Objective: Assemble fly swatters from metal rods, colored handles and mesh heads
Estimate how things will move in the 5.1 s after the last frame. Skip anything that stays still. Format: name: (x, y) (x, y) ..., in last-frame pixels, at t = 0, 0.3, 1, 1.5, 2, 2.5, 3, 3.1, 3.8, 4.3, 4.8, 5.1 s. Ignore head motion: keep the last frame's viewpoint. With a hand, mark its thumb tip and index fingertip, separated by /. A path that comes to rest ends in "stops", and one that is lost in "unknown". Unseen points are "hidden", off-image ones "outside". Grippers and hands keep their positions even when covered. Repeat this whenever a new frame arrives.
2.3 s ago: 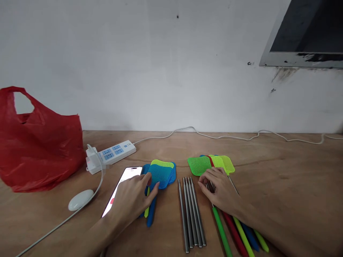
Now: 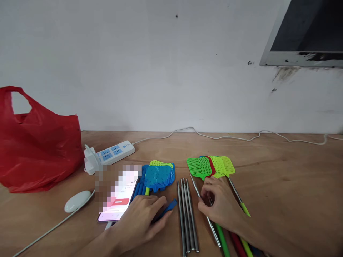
blue handle: (165, 211) (164, 207) (164, 208) (166, 201) (165, 196) (167, 204) (166, 198) (166, 198) (168, 204) (229, 222) (223, 214) (223, 214)
metal rod: (206, 211) (215, 186) (210, 177) (203, 180) (200, 182) (195, 195) (191, 185) (191, 187) (191, 191) (218, 184) (211, 187) (211, 188)
left hand: (168, 211)/(162, 217) (165, 207)/(165, 211) (162, 212)/(162, 218) (167, 206)/(172, 201) (167, 202)/(171, 197) (169, 208)/(173, 205) (167, 204)/(171, 198) (167, 204)/(171, 199) (172, 208)/(176, 208) (162, 194)/(163, 177) (164, 196)/(162, 182) (160, 190)/(162, 174)
right hand: (201, 198)/(208, 204) (211, 177)/(211, 181) (218, 168)/(212, 174) (214, 171)/(209, 176) (210, 175)/(207, 178) (197, 193)/(199, 193) (207, 175)/(205, 178) (206, 177)/(204, 180) (204, 180)/(201, 182) (213, 171)/(209, 180) (208, 173)/(203, 183) (207, 174)/(203, 185)

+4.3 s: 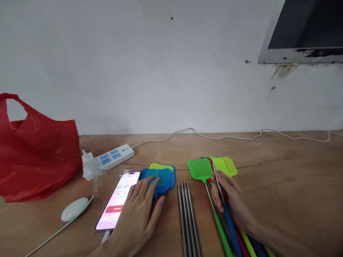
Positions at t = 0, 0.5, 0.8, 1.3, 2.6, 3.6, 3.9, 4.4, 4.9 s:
blue handle: (232, 231) (227, 226) (227, 226) (229, 230) (235, 234) (250, 239) (254, 245) outside outside
metal rod: (219, 187) (213, 191) (213, 192) (211, 192) (203, 202) (207, 205) (209, 210) (213, 225) (205, 229)
blue mesh swatter head: (159, 180) (159, 181) (161, 182) (163, 192) (170, 176) (171, 175) (172, 175) (176, 182) (179, 178)
left hand: (162, 199)/(162, 181) (164, 202)/(162, 186) (160, 194)/(161, 178) (166, 207)/(161, 174) (164, 167)/(164, 169) (166, 169)/(163, 170) (169, 169)/(164, 171) (171, 174)/(166, 174) (175, 168)/(174, 165)
right hand: (215, 174)/(210, 183) (209, 176)/(204, 187) (208, 177)/(204, 189) (206, 178)/(203, 190) (195, 189)/(188, 195) (194, 193)/(189, 208) (194, 194)/(192, 211) (193, 205)/(196, 222) (193, 203)/(189, 220)

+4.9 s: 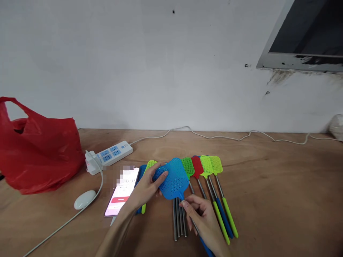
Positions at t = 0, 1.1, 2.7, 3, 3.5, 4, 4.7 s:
blue handle: (207, 247) (160, 219) (164, 222) (166, 223) (155, 226) (143, 223) (180, 219)
metal rod: (191, 217) (188, 202) (182, 203) (184, 205) (184, 207) (183, 204) (195, 193)
blue mesh swatter head: (173, 178) (220, 183) (211, 180) (213, 182) (221, 183) (227, 185) (215, 165)
left hand: (170, 171)/(169, 166) (167, 215)/(168, 216) (171, 214)/(172, 219) (172, 214)/(174, 223) (165, 219)/(164, 228) (152, 220)/(153, 220) (166, 212)/(170, 212)
right hand: (183, 199)/(180, 210) (200, 192)/(200, 193) (188, 193)/(189, 193) (192, 195)/(191, 195) (201, 191)/(201, 193) (216, 185)/(211, 190) (196, 187)/(190, 186)

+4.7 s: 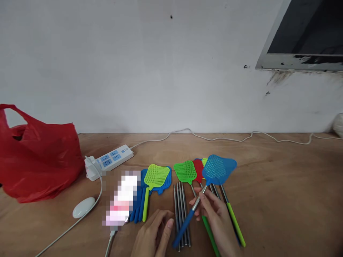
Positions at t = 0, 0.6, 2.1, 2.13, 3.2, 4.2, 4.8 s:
blue handle: (183, 228) (225, 236) hidden hidden (225, 232) stops
metal rod: (199, 199) (207, 192) hidden hidden hidden hidden hidden
blue mesh swatter head: (218, 169) (196, 168) stops
yellow-green handle: (146, 204) (146, 204) (147, 201) (147, 201) (165, 214) (167, 207) (167, 207)
metal rod: (186, 212) (186, 212) (186, 215) (186, 215) (189, 179) stops
left hand: (169, 220)/(172, 221) (170, 221)/(174, 228) (145, 205)/(143, 212) (146, 205)/(143, 212) (165, 219)/(165, 224) (165, 215)/(168, 208) (165, 214)/(168, 207)
right hand: (199, 193)/(193, 191) (207, 189)/(204, 186) (186, 197)/(190, 202) (186, 197)/(190, 202) (198, 170)/(197, 176) stops

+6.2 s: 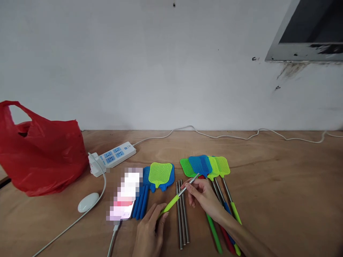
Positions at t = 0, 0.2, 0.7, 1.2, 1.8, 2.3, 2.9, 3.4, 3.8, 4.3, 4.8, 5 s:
yellow-green handle: (168, 206) (168, 207) (185, 208) (197, 214) (204, 215) (205, 215) (209, 216) (216, 224) (214, 222) (215, 221) (219, 221) (219, 221)
metal rod: (188, 186) (188, 185) (198, 178) (198, 178) (198, 177) (199, 177) (195, 180) (187, 193) stops
left hand: (167, 211)/(170, 208) (168, 211)/(171, 209) (170, 215)/(171, 206) (158, 186)/(159, 176) (162, 183)/(160, 170) (164, 189)/(163, 168) (159, 172)/(158, 166) (158, 168)/(155, 163) (157, 167)/(156, 164) (158, 168)/(155, 164) stops
right hand: (185, 184)/(182, 191) (184, 184)/(181, 191) (195, 174)/(192, 184) (194, 172)/(192, 184) (195, 172)/(192, 184) (195, 172)/(192, 183) (194, 173)/(185, 183) (182, 189)/(175, 188) (180, 192)/(173, 192) (179, 195)/(175, 189) (182, 194)/(177, 186) (182, 195)/(177, 186)

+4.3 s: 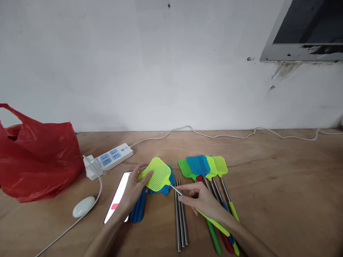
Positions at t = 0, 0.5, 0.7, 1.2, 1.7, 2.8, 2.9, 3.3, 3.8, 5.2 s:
yellow-green handle: (214, 223) (218, 222) (217, 222) (215, 221) (217, 227) hidden hidden hidden (221, 235) (159, 207)
metal rod: (183, 196) (184, 194) (184, 194) (185, 196) (184, 196) (183, 196) (183, 197) (184, 199) (186, 201) (188, 185)
yellow-green mesh swatter head: (156, 174) (157, 174) (157, 175) (157, 176) (157, 177) (157, 177) (156, 177) (158, 179) (161, 179) (222, 160)
left hand: (155, 170)/(152, 166) (156, 172)/(153, 167) (156, 171)/(152, 168) (157, 173)/(153, 169) (156, 173)/(154, 168) (157, 176)/(153, 168) (157, 176)/(153, 168) (157, 175)/(155, 168) (160, 176)/(158, 166) (175, 198)/(168, 209)
right hand: (178, 198)/(173, 191) (180, 196)/(175, 187) (181, 197)/(175, 188) (179, 195)/(174, 196) (179, 197)/(175, 198) (180, 198)/(176, 192) (180, 198)/(175, 193) (177, 199)/(176, 204) (176, 198)/(176, 205) (205, 168)/(205, 171)

